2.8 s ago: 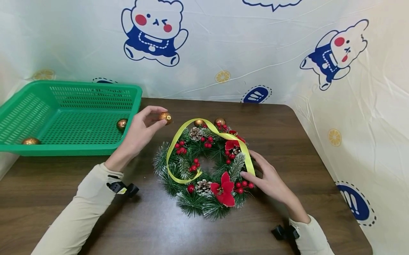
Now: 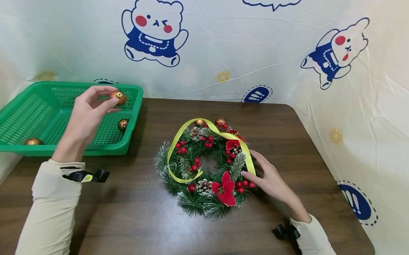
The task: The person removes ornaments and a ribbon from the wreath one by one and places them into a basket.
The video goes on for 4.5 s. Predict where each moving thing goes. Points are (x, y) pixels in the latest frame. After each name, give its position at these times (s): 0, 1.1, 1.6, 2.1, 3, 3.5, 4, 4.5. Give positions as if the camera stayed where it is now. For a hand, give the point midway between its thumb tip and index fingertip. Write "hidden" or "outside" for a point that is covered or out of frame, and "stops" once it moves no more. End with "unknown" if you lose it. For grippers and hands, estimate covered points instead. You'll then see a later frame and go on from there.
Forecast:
small copper-gold ball ornament: (118, 98) (106, 100) (74, 136) stops
left hand: (110, 95) (98, 97) (96, 98) (100, 98) (117, 99) (141, 106) (155, 110) (168, 111)

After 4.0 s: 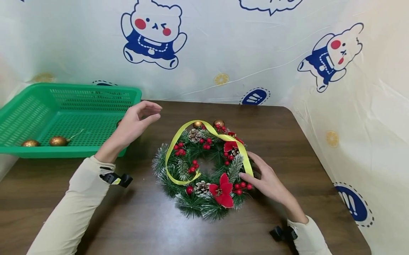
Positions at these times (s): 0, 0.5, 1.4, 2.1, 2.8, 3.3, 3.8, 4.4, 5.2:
small gold ball ornament: (197, 124) (197, 124) (197, 124) (197, 124) (197, 124) (198, 123) (195, 119) (186, 106) (182, 96)
left hand: (153, 111) (166, 113) (178, 116) (184, 118) (187, 120) (190, 121) (189, 117) (179, 104) (175, 94)

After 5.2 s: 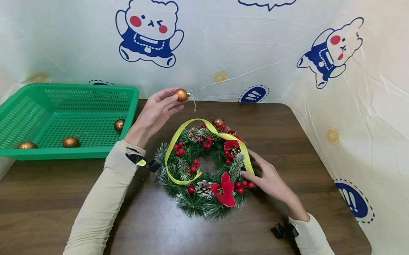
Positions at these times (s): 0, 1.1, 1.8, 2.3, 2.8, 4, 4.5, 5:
small gold ball ornament: (181, 95) (173, 99) (131, 105) (103, 97) (108, 104) (99, 146) stops
left hand: (174, 93) (164, 96) (125, 101) (99, 95) (102, 101) (95, 100) (96, 98) (104, 98)

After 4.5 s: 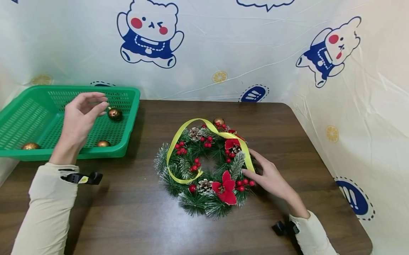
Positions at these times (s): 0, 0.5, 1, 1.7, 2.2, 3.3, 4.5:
left hand: (98, 99) (107, 99) (118, 102) (152, 104) (168, 104) (195, 110) (209, 109)

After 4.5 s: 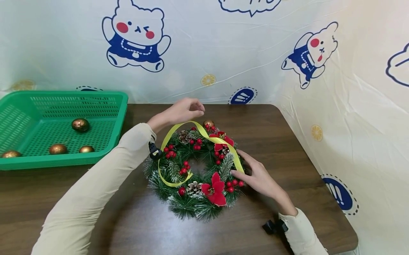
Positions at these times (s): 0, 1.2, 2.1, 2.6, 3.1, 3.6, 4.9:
shiny bronze ball ornament: (208, 125) (208, 125) (210, 122) (210, 117) (207, 113) (200, 116) (181, 106)
left hand: (198, 112) (205, 115) (206, 120) (206, 113) (203, 109) (196, 112) (174, 102)

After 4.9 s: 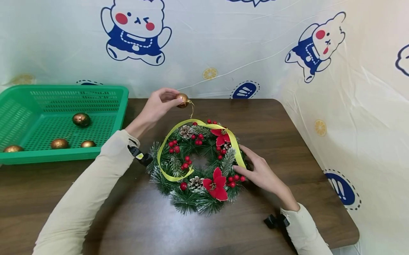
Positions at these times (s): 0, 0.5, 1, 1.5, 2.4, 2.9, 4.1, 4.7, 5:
shiny bronze ball ornament: (182, 101) (172, 100) (157, 109) (118, 114) (49, 129) (45, 130) (69, 127) stops
left hand: (175, 96) (164, 96) (149, 104) (108, 112) (37, 128) (34, 130) (36, 130) (87, 134) (116, 139)

